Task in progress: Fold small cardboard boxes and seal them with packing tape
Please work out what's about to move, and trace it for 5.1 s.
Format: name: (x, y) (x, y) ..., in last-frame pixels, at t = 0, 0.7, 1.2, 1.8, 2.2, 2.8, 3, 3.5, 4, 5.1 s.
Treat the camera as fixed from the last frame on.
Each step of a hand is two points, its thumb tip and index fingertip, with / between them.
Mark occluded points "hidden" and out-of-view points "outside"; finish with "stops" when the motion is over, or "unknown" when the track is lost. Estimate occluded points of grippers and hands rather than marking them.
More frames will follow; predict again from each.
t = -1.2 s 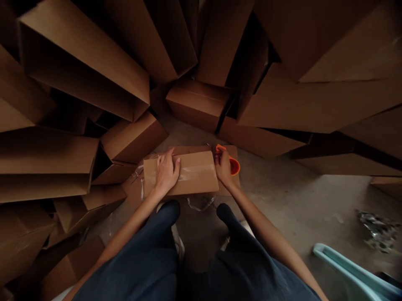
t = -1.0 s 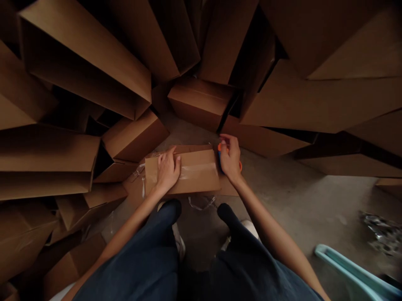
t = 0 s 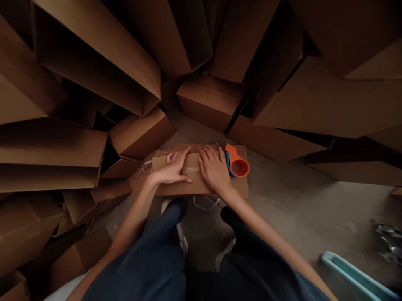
left hand: (194, 180)/(193, 147) (193, 171)/(191, 146) (197, 170)/(191, 145) (194, 171)/(191, 146) (192, 172)/(190, 147) (192, 172)/(190, 147) (192, 172)/(190, 147) (193, 172)/(191, 147) (192, 172)/(190, 147) (201, 169)/(190, 147)
right hand: (200, 160)/(198, 148) (201, 168)/(196, 148) (201, 169)/(196, 149) (204, 171)/(196, 151) (200, 170)/(196, 152) (209, 171)/(197, 152) (211, 171)/(197, 151) (212, 171)/(198, 150) (215, 171)/(198, 150) (208, 169)/(197, 150)

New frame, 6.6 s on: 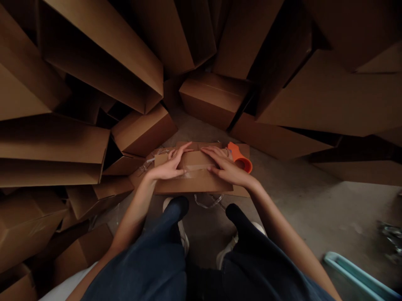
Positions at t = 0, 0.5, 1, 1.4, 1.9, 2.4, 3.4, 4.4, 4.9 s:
left hand: (189, 171)/(192, 143) (188, 171)/(193, 143) (155, 158)/(139, 144) (179, 169)/(152, 147) (173, 166)/(154, 146) (174, 165)/(154, 148) (174, 170)/(155, 148) (171, 175)/(155, 147) (168, 173)/(157, 148)

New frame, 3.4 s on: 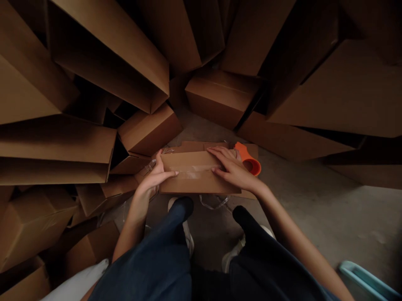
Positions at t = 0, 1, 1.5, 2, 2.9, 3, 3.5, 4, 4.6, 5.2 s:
left hand: (179, 170)/(161, 148) (177, 176)/(161, 147) (173, 173)/(163, 148) (168, 167)/(159, 151) (165, 169)/(161, 149) (164, 170)/(161, 150) (157, 160)/(158, 155) (191, 169)/(182, 177) (190, 168)/(181, 177) (182, 159)/(180, 173)

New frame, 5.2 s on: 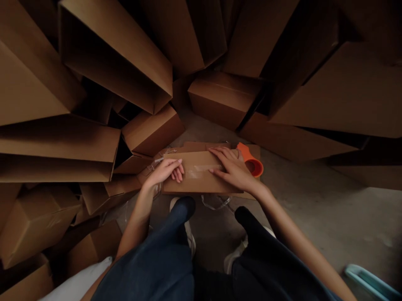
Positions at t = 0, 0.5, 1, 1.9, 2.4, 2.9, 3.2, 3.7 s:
left hand: (185, 159)/(183, 173) (188, 164)/(184, 178) (192, 171)/(182, 181) (193, 170)/(181, 177) (192, 172)/(181, 177) (193, 167)/(183, 177) (187, 164)/(186, 176) (183, 169)/(186, 177)

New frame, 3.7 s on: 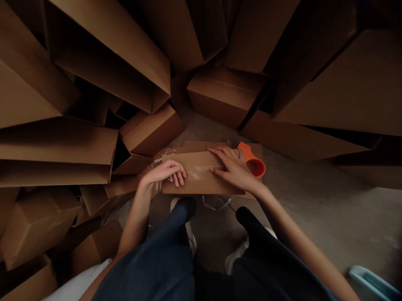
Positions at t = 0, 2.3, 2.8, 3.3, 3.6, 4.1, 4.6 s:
small cardboard box: (202, 173) (192, 178) (181, 178) (173, 187) (176, 186) (174, 189) (185, 187)
left hand: (183, 171)/(185, 179) (175, 169)/(181, 177) (147, 154)/(153, 168) (137, 156)/(142, 165) (140, 156)/(142, 154) (142, 164)/(156, 150) (135, 177)/(145, 145)

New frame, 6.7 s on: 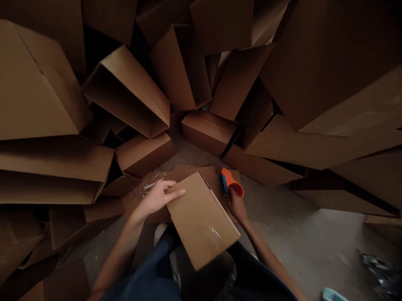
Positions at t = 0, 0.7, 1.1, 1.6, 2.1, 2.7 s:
small cardboard box: (201, 219) (172, 200) (171, 206) (166, 200) stops
orange and blue tape dispenser: hidden (243, 192) (246, 212) (220, 228) (218, 227) (215, 226)
left hand: (185, 191)/(182, 195) (154, 183)/(154, 188) (152, 187)/(147, 188) (179, 225)/(186, 244) (187, 224)/(182, 237) (190, 224)/(179, 235)

